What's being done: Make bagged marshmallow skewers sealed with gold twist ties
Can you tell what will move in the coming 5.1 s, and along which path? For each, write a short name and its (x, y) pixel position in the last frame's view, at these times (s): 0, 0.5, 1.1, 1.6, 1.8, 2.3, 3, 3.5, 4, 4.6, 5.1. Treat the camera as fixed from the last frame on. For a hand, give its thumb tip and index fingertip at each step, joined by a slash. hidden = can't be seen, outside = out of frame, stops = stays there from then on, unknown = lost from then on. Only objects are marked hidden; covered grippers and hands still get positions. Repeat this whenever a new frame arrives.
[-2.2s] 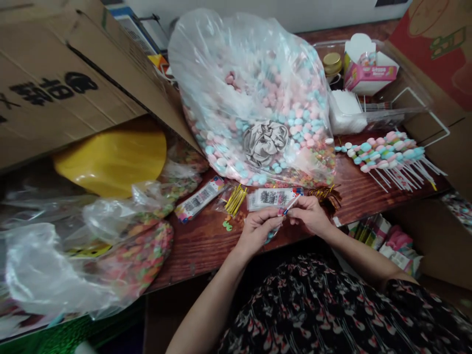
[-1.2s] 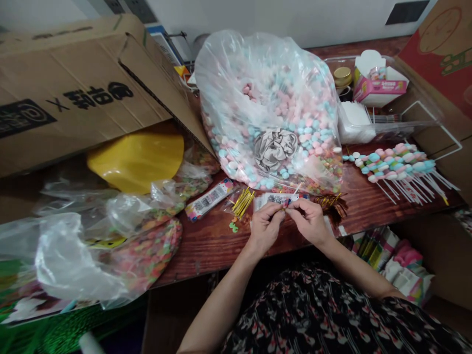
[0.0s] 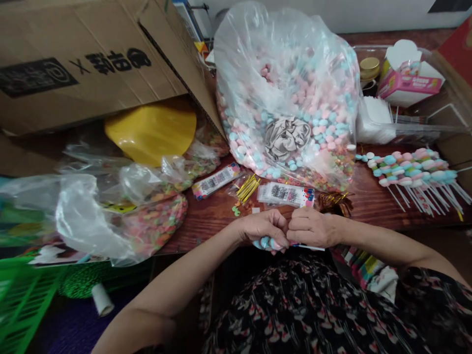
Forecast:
bagged marshmallow skewer: (268, 243) (285, 199) (263, 242) (185, 316) hidden hidden hidden hidden hidden hidden hidden
marshmallow skewer: hidden hidden hidden hidden hidden (381, 166) (374, 176) (327, 198) (323, 201) (328, 200) (314, 214)
clear printed candy bag: hidden hidden hidden hidden hidden hidden hidden (294, 191) (293, 192) (284, 179) (311, 192)
left hand: (288, 248)/(288, 247) (290, 230)/(295, 227) (269, 235)/(273, 222) (183, 300)/(189, 304) (245, 244)/(250, 237) (290, 195)/(296, 193) (292, 196)/(294, 192) (292, 193)/(291, 194) (293, 196)/(294, 196) (287, 183)/(287, 183) (319, 197)/(316, 200)
right hand: (293, 241)/(291, 243) (294, 198)/(293, 200) (270, 228)/(270, 233) (272, 243)/(269, 245) (310, 230)/(303, 231) (390, 192)/(386, 191) (389, 200)/(383, 200) (359, 210)/(353, 210) (357, 213)/(351, 215) (360, 215)/(353, 215) (346, 227)/(336, 228)

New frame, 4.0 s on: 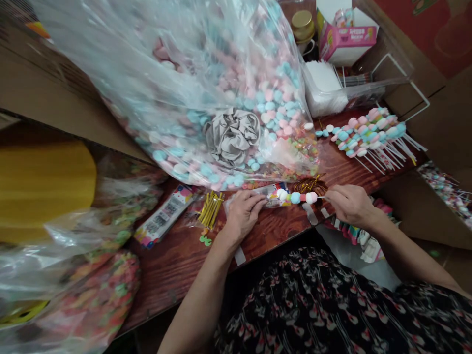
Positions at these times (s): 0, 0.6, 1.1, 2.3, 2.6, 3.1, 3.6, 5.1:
marshmallow skewer: (296, 198) (302, 195) (290, 218) (291, 225) (289, 225) (288, 226) (288, 227) (303, 209)
clear printed candy bag: (264, 198) (247, 189) (279, 198) (279, 202) (272, 197) (278, 202) (278, 202) (265, 209)
left hand: (265, 202)/(266, 201) (252, 193)/(253, 192) (289, 201)/(288, 204) (285, 207)/(286, 209) (275, 203)/(275, 202) (283, 208)/(284, 210) (283, 209)/(283, 212) (269, 207)/(271, 207)
right hand: (332, 198)/(327, 201) (335, 200)/(329, 201) (326, 218)/(317, 222) (316, 228)/(306, 225) (312, 232)/(304, 229) (313, 232)/(303, 230) (309, 232)/(300, 231) (335, 214)/(321, 211)

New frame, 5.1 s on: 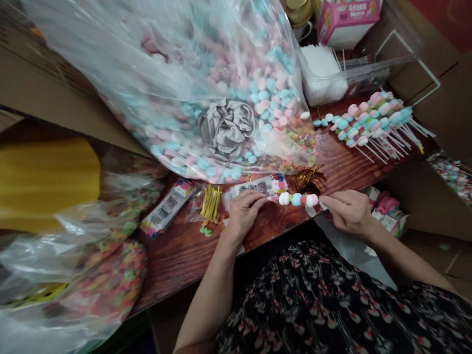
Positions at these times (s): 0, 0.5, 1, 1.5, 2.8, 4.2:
marshmallow skewer: (298, 200) (309, 186) (281, 222) (294, 195) (293, 203) (281, 211)
clear printed candy bag: (261, 201) (261, 194) (251, 203) (258, 204) (270, 210) (277, 213)
left hand: (266, 199)/(268, 199) (263, 198)/(267, 199) (256, 205)/(253, 210) (260, 209)/(257, 216) (261, 222)/(269, 219) (281, 219)/(276, 216)
right hand: (331, 205)/(317, 202) (339, 195)/(330, 190) (318, 208)/(305, 211) (331, 194)/(318, 192) (322, 191)/(318, 194) (310, 207)/(306, 209)

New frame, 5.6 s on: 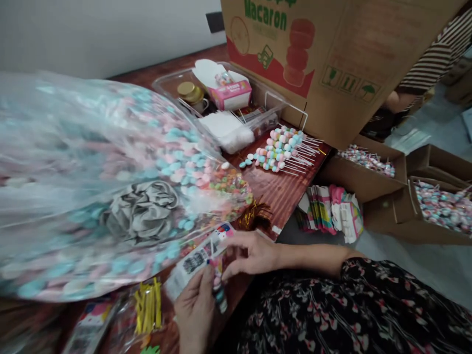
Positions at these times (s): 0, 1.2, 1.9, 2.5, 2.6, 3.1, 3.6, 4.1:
marshmallow skewer: (218, 285) (235, 273) (235, 263) (212, 289) (212, 288) (216, 284) (218, 325) outside
clear printed candy bag: (218, 285) (235, 273) (235, 263) (212, 289) (212, 288) (216, 284) (218, 325) outside
gold twist tie: hidden hidden (251, 205) (213, 264) (205, 278) (213, 270) (220, 289) hidden
right hand: (220, 271)/(216, 252) (248, 243)/(250, 245) (255, 201)/(251, 204) (219, 274)/(198, 282) (220, 275)/(200, 282) (223, 273)/(214, 282) (223, 294)/(235, 286) (238, 330)/(244, 320)

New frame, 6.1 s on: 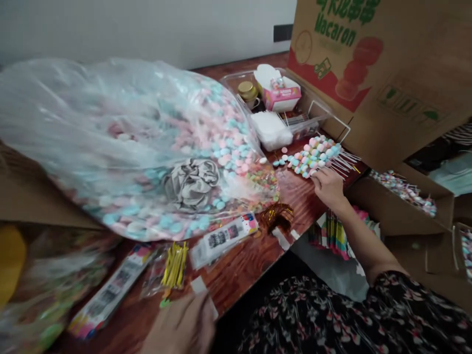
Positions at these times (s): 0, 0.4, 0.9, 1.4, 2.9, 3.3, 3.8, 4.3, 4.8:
marshmallow skewer: hidden hidden hidden hidden hidden (299, 179) (273, 200) (265, 228) (259, 234)
clear printed candy bag: hidden hidden hidden hidden (235, 231) (236, 232) (238, 232) (234, 239) (241, 240)
left hand: (217, 283)/(220, 269) (230, 244)/(237, 236) (235, 240)/(239, 230) (237, 239)/(239, 227) (236, 235)/(235, 238) (236, 238)/(237, 242) (232, 237)/(233, 239) (237, 241)/(238, 241) (251, 246)/(246, 231)
right hand: (313, 179)/(311, 180) (321, 171)/(322, 170) (307, 149)/(305, 149) (295, 144)/(297, 143) (322, 167)/(318, 168) (320, 191)/(313, 187) (300, 204)/(289, 201) (291, 222)/(282, 224) (285, 227)/(277, 229)

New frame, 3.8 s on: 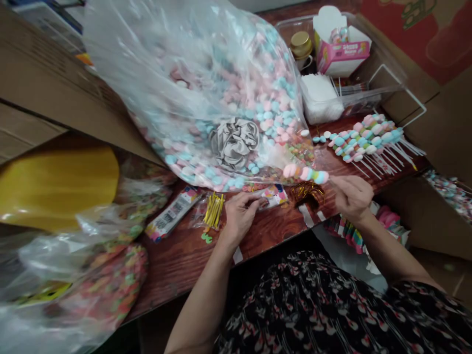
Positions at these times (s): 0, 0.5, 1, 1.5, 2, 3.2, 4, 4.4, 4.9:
marshmallow skewer: (306, 174) (292, 199) (285, 203) (283, 216) (275, 216) (265, 223) (254, 252) (271, 233) (275, 229)
clear printed candy bag: (265, 197) (261, 201) (267, 205) (272, 222) (273, 217) (265, 223) (255, 252) (271, 233) (275, 229)
left hand: (260, 200)/(260, 201) (264, 204)/(264, 205) (275, 212)/(272, 198) (289, 240)/(280, 223) (280, 224)/(280, 222) (261, 209)/(268, 205) (266, 238)/(261, 245) (273, 238)/(277, 230) (280, 221)/(279, 221)
right hand: (335, 185)/(324, 179) (320, 201)/(310, 200) (313, 204)/(303, 204) (307, 210)/(302, 209) (287, 218)/(284, 220) (264, 210)/(261, 213) (275, 236)/(263, 239) (277, 229)/(280, 230) (324, 203)/(326, 207)

